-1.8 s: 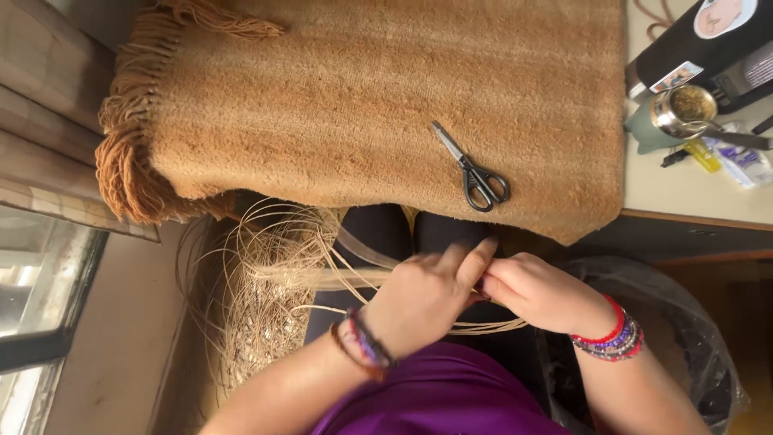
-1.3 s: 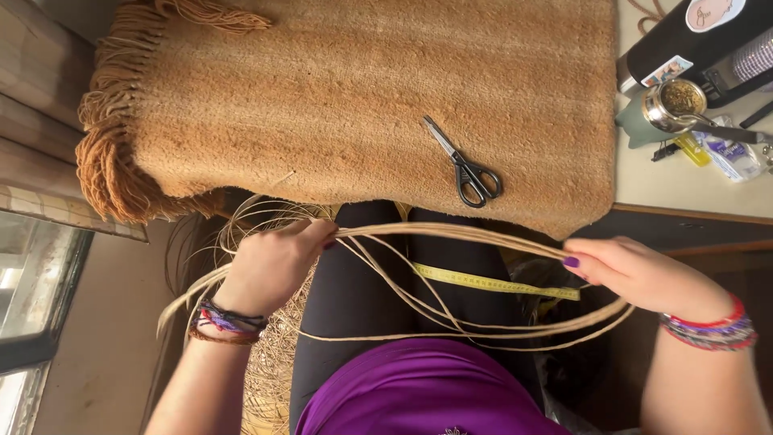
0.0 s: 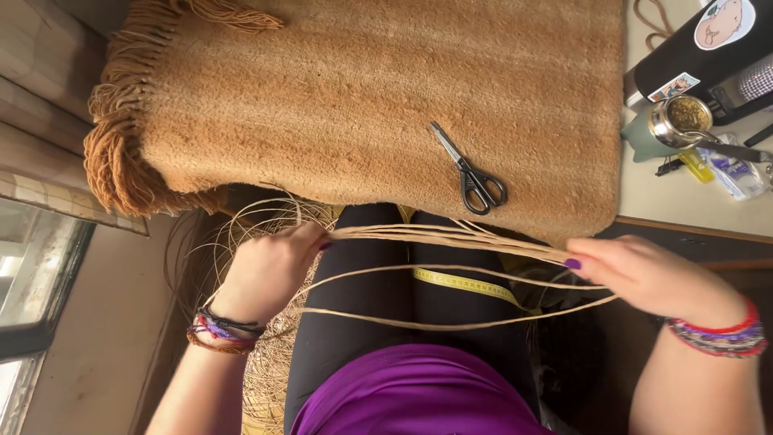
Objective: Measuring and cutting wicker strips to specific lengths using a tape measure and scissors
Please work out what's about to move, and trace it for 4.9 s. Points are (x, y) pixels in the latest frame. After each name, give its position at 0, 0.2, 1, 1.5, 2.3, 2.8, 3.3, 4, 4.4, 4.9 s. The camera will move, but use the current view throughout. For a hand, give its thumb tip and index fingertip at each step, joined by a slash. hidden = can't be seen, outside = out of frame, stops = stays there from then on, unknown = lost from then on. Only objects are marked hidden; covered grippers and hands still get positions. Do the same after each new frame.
black-handled scissors: (466, 168) (466, 168) (466, 168) (466, 168) (466, 168) (466, 168) (466, 168) (466, 168) (463, 164) (469, 210)
bundle of wicker strips: (441, 236) (455, 264) (363, 290) (461, 263) (465, 254) (362, 270) (445, 262) (433, 259) (441, 239) (379, 221)
left hand: (327, 244)/(321, 238) (437, 301)/(417, 251) (485, 281)/(467, 278) (451, 290)/(440, 243) (424, 268)/(439, 250) (474, 288)/(479, 223) (425, 295)/(419, 230) (371, 270)/(385, 245) (432, 252)/(431, 248) (375, 231)/(380, 243)
right hand: (576, 269)/(570, 260) (501, 278)/(522, 287) (491, 280)/(522, 281) (503, 273)/(520, 282) (503, 267)/(510, 270) (472, 271)/(481, 276) (485, 275)/(499, 277) (513, 270)/(486, 259) (481, 205)/(472, 187) (501, 222)/(494, 216)

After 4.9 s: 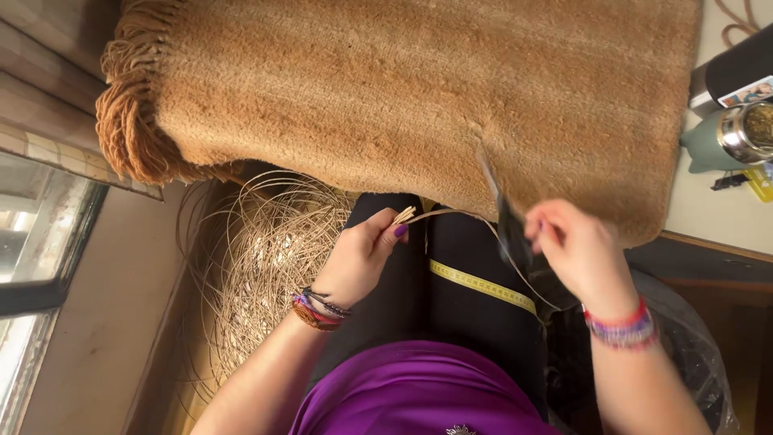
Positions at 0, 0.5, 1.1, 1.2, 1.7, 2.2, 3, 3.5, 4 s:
black-handled scissors: (505, 215) (462, 269) (471, 263) (478, 267) (487, 281) (518, 288) (478, 294) (515, 251) (535, 149)
yellow tape measure: (481, 284) (481, 284) (481, 284) (481, 284) (481, 284) (481, 284) (481, 284) (481, 284) (469, 298)
bundle of wicker strips: (406, 217) (403, 234) (409, 239) (409, 239) (420, 241) (418, 249) (456, 279) (457, 263) (451, 260)
left hand: (401, 228)/(404, 240) (395, 245)/(396, 255) (404, 249)/(402, 260) (402, 247)/(402, 258) (413, 252)/(410, 260) (411, 259)/(412, 267) (454, 282)/(449, 300) (458, 270)/(450, 295) (452, 271)/(445, 295)
right hand: (536, 229)/(528, 222) (487, 253)/(488, 244) (447, 296)/(445, 294) (455, 301)/(455, 305) (479, 313)/(498, 285) (519, 325)/(537, 317) (475, 327)/(468, 323) (499, 285)/(506, 269) (478, 292)/(465, 271)

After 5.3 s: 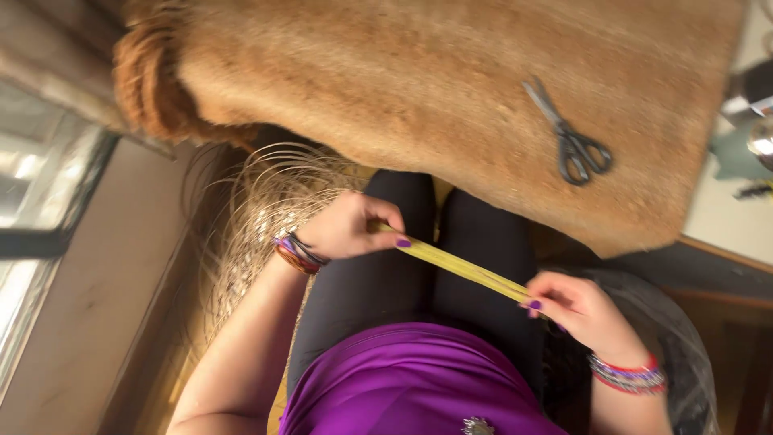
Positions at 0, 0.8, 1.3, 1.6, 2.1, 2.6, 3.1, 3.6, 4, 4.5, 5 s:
yellow tape measure: (464, 269) (327, 260) (331, 253) (372, 248) (418, 268) (479, 286) (485, 301) (546, 324) (527, 311) (507, 310) (490, 300)
bundle of wicker strips: (464, 265) (380, 244) (382, 240) (403, 241) (406, 279) (472, 280) (444, 314) (519, 320) (504, 307) (505, 306) (487, 297)
left hand: (406, 245)/(400, 242) (347, 241)/(346, 228) (361, 235)/(360, 225) (308, 203)/(307, 203) (303, 227)/(298, 179) (407, 260)/(407, 260) (358, 260)/(372, 236) (491, 310)/(478, 314) (409, 276)/(394, 285) (386, 260)/(383, 264) (377, 255)/(375, 257)
right hand: (531, 302)/(526, 305) (424, 265)/(424, 268) (411, 257)/(411, 259) (482, 275)/(472, 279) (512, 309)/(502, 316) (552, 311)/(538, 314) (581, 345)/(570, 351) (559, 340)/(552, 343) (602, 346)/(590, 339) (584, 368)/(559, 333) (567, 360)/(544, 331)

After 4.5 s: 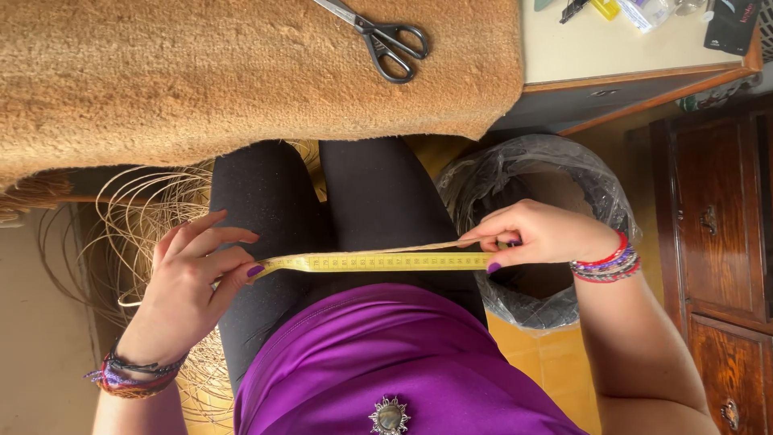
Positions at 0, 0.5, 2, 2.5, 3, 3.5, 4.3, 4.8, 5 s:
yellow tape measure: (380, 262) (370, 255) (364, 247) (374, 246) (274, 269) (262, 271) (262, 271) (262, 271) (369, 267)
bundle of wicker strips: (393, 249) (378, 246) (373, 240) (377, 229) (284, 287) (438, 218) (401, 220) (440, 215) (464, 221)
left hand: (252, 268)/(253, 272) (245, 266)/(245, 268) (240, 268)/(239, 279) (269, 261)/(259, 260) (434, 230)/(431, 233) (427, 223)/(432, 229) (412, 191)/(424, 199) (403, 188)/(401, 174) (362, 247)/(359, 236)
right hand: (485, 269)/(455, 246) (475, 265)/(448, 247) (477, 227)/(470, 234) (492, 218)/(478, 217) (451, 228)/(444, 233) (441, 221)/(430, 210) (417, 211)/(407, 212) (433, 194)/(424, 204) (452, 183)/(442, 192)

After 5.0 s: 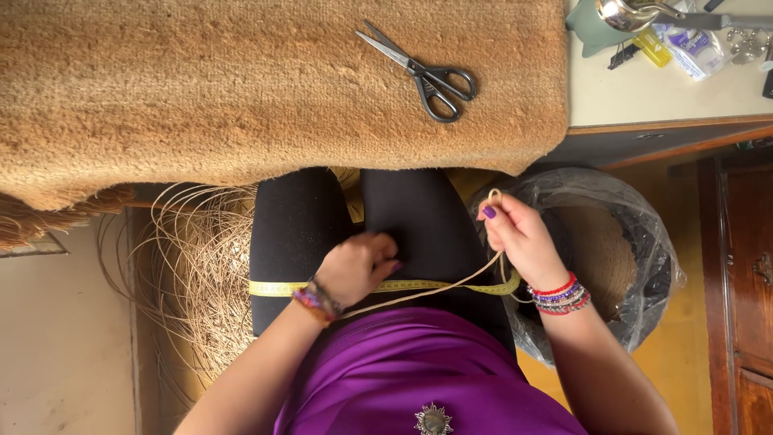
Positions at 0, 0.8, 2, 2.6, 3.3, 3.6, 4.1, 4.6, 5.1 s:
yellow tape measure: (405, 286) (371, 225) (334, 245) (295, 236) (308, 229) stops
bundle of wicker strips: (498, 248) (504, 250) (470, 251) (486, 248) (426, 299) (413, 296) (406, 256) (386, 234) (381, 216)
left hand: (394, 265)/(392, 254) (298, 223)/(312, 224) (443, 257)/(432, 230) (388, 222)/(382, 191) (411, 238)/(407, 262) (398, 250)/(397, 271) (393, 256)/(401, 258) (210, 219)/(216, 222) (249, 259)/(276, 232)
right hand: (487, 209)/(477, 217) (502, 196)/(493, 204) (460, 202)/(453, 211) (477, 200)/(467, 210) (416, 251)/(411, 260) (413, 265)/(410, 265) (414, 263)/(411, 269) (499, 237)/(493, 252) (502, 217)/(494, 231)

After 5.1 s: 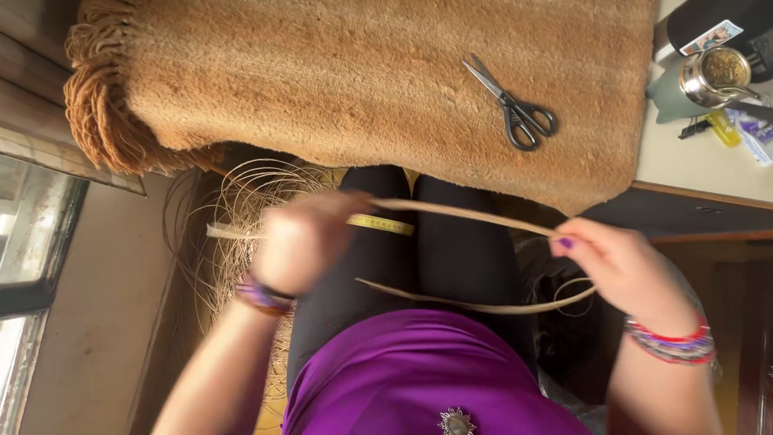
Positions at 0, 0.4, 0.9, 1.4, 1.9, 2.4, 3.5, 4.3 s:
yellow tape measure: (379, 224) (379, 224) (379, 224) (379, 224) (379, 224) (366, 218) (437, 257) (452, 256)
bundle of wicker strips: (459, 213) (462, 253) (421, 217) (433, 235) (402, 228) (354, 224) (391, 192) (427, 201)
left hand: (338, 221)/(368, 203) (465, 281)/(466, 216) (324, 224)/(332, 202) (397, 244)/(398, 241) (383, 239)/(382, 239) (332, 229)/(333, 226) (345, 261)/(355, 266) (384, 262)/(396, 270)
right hand: (568, 241)/(556, 254) (474, 259)/(472, 261) (522, 237)/(510, 240) (473, 234)/(469, 245) (428, 209)/(423, 231) (371, 223)/(369, 229) (477, 218)/(473, 225) (499, 230)/(490, 230)

